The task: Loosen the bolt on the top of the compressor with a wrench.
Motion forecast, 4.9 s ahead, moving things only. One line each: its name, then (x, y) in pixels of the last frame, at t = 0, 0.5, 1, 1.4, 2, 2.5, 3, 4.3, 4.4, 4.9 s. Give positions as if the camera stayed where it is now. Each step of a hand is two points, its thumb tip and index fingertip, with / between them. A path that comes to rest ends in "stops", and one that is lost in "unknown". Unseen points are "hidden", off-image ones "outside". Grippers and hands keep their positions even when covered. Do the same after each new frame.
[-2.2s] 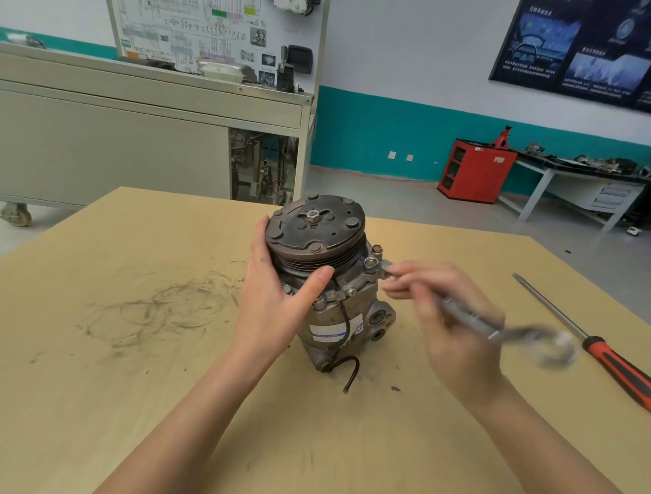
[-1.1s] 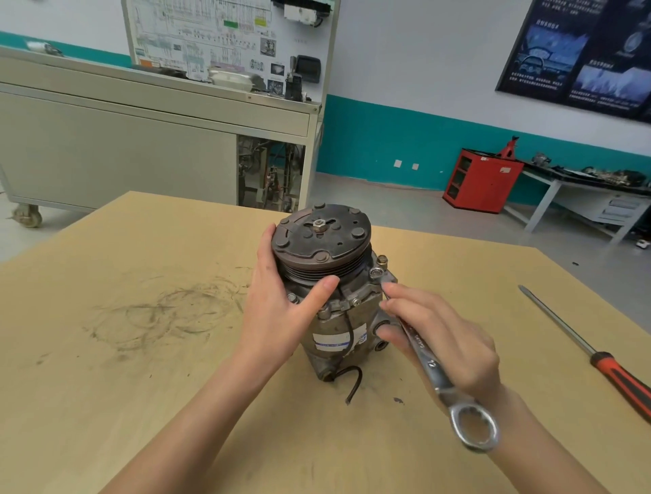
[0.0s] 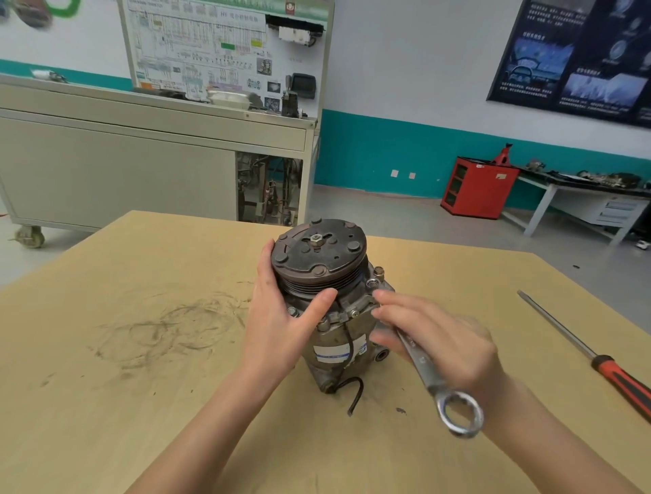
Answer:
silver offset ring wrench: (416, 353) (386, 236) (451, 293) (421, 359) (436, 213) (399, 293) (446, 248) (445, 353) (445, 319) (454, 238)
right hand: (372, 326)/(381, 307) (378, 221)/(375, 232) (404, 275)/(393, 273) (381, 326)/(388, 314) (439, 194)/(424, 213) (363, 295)/(372, 286) (418, 230)/(394, 244) (410, 322)/(392, 308) (416, 305)/(401, 295) (442, 229)/(419, 241)

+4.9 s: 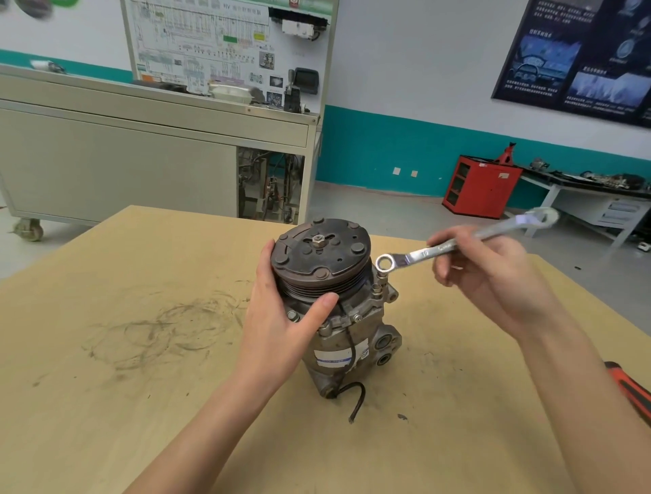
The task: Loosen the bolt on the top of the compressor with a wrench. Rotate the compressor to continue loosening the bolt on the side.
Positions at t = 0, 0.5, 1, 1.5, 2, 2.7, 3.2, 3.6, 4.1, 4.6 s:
silver offset ring wrench: (464, 241) (425, 385) (410, 380) (399, 371) (424, 231) (403, 275) (486, 351) (505, 295) (489, 314) (475, 318)
short hex-head bolt: (376, 290) (376, 290) (376, 286) (378, 287) (378, 287) (442, 345) (480, 380) (471, 381) stops
short hex-head bolt: (384, 278) (384, 278) (384, 278) (384, 278) (384, 278) (384, 278) (384, 278) (384, 278) (368, 292) (369, 295)
left hand: (337, 294)/(273, 232) (337, 294)/(273, 233) (337, 292)/(273, 233) (337, 292)/(274, 233) (335, 293)/(274, 231) (337, 292)/(272, 233) (363, 263)/(282, 186) (370, 263)/(324, 202) (353, 281)/(337, 198) (358, 259)/(250, 193)
right hand: (451, 232)/(426, 244) (386, 338)/(378, 321) (387, 325)/(383, 314) (369, 318)/(377, 304) (418, 224)/(412, 216) (372, 282)/(377, 276) (479, 366)/(486, 374) (489, 284)/(481, 303) (437, 286)/(413, 282) (425, 287)/(395, 290)

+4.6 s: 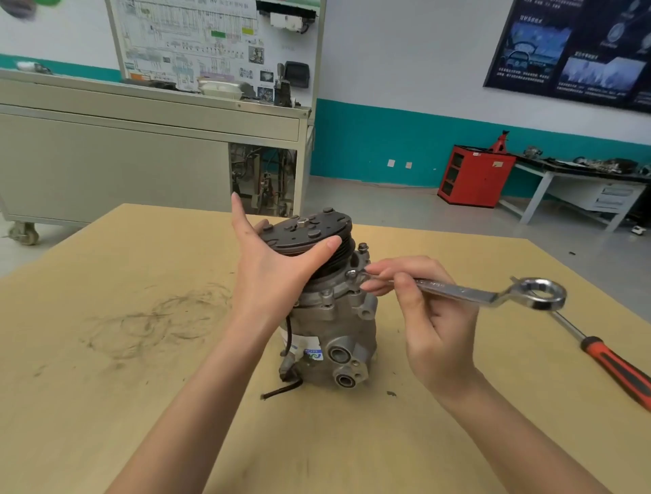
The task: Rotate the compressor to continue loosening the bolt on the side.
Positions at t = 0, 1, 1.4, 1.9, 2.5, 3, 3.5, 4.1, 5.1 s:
silver offset ring wrench: (448, 290) (440, 274) (434, 208) (427, 243) (435, 259) (424, 243) (430, 242) (436, 220) (409, 279)
left hand: (340, 242)/(236, 183) (331, 239)/(238, 190) (332, 240)/(241, 190) (334, 240)/(242, 189) (325, 237)/(238, 188) (295, 278)/(257, 226) (299, 286)/(262, 233) (299, 283)/(258, 236) (297, 284)/(258, 238)
right hand: (401, 264)/(374, 268) (393, 255)/(373, 264) (411, 199)/(397, 218) (406, 230)/(391, 245) (398, 241)/(380, 251) (403, 228)/(386, 247) (385, 234)/(376, 245) (405, 213)/(393, 229) (371, 258)/(357, 255)

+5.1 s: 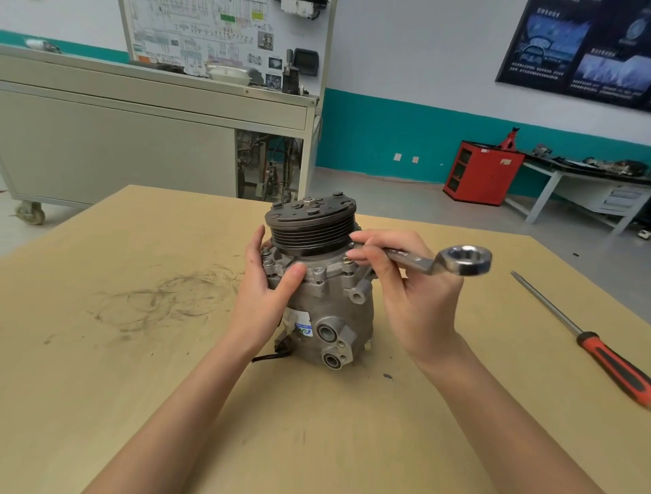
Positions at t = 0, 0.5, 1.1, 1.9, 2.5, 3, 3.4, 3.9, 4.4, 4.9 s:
silver offset ring wrench: (409, 260) (442, 241) (382, 268) (446, 206) (382, 223) (419, 253) (388, 218) (364, 250) (466, 255) (447, 305)
short hex-head bolt: (348, 265) (347, 259) (347, 260) (347, 262) (347, 259) (347, 262) (348, 259) (395, 269) (442, 280) (442, 320)
right hand: (373, 237)/(359, 236) (407, 221)/(387, 236) (346, 242)/(344, 243) (430, 191)/(408, 209) (385, 203)/(374, 218) (364, 238)/(356, 239) (386, 202)/(373, 218) (331, 259)/(345, 256) (434, 266)/(444, 276) (427, 311)/(445, 316)

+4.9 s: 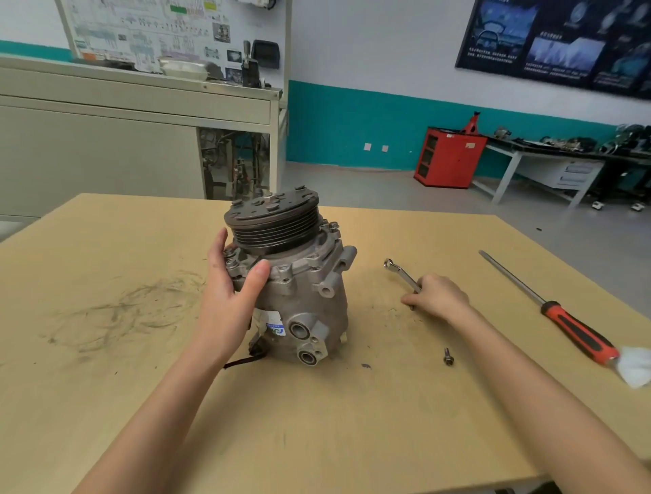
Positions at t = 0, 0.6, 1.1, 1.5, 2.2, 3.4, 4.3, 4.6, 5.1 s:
gray metal compressor with black pulley: (289, 278) (289, 278) (291, 277) (288, 275) (269, 285) (269, 283) (268, 289) stops
silver offset ring wrench: (420, 289) (447, 335) (427, 268) (423, 196) (401, 236) (361, 210) (285, 191) (217, 237) (355, 227)
short hex-head bolt: (415, 305) (402, 318) stops
short hex-head bolt: hidden hidden hidden hidden (302, 251) (283, 257) (282, 258) (286, 254) (290, 249)
left hand: (261, 263)/(227, 224) (262, 262)/(225, 222) (313, 272)/(223, 207) (326, 259)/(205, 182) (269, 259)/(183, 187) (263, 300)/(213, 218) (265, 300)/(207, 224) (265, 303)/(213, 229) (267, 316)/(205, 225)
right hand: (401, 297)/(419, 300) (432, 335)/(453, 347) (419, 264)/(417, 282) (407, 190)/(395, 191) (349, 224)/(336, 223) (305, 214)/(303, 221) (256, 203)/(283, 219) (251, 232)/(255, 237) (350, 213)/(328, 224)

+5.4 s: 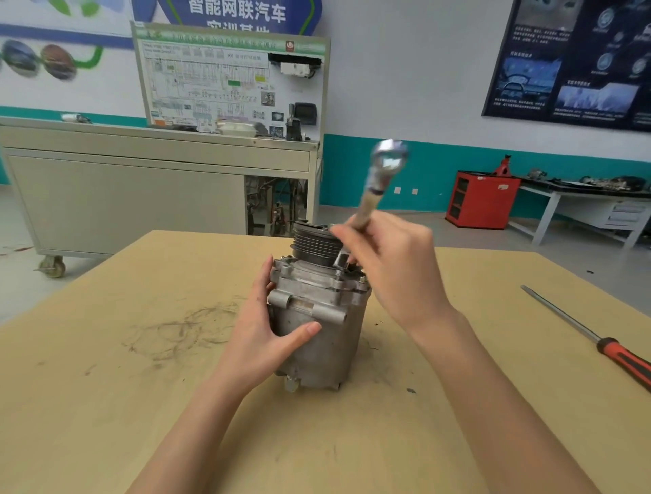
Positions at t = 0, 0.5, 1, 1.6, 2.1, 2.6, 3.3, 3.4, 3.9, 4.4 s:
silver offset ring wrench: (364, 212) (297, 249) (337, 277) (411, 247) (401, 260) (398, 263) (403, 252) (391, 251) (322, 215) (310, 222)
right hand: (337, 226)/(346, 237) (300, 243)/(318, 249) (335, 253)/(331, 263) (364, 242)/(355, 246) (387, 253)/(376, 260) (355, 262)/(348, 257) (388, 248)/(375, 252) (383, 244)/(374, 247) (308, 229)/(326, 234) (298, 234)/(319, 237)

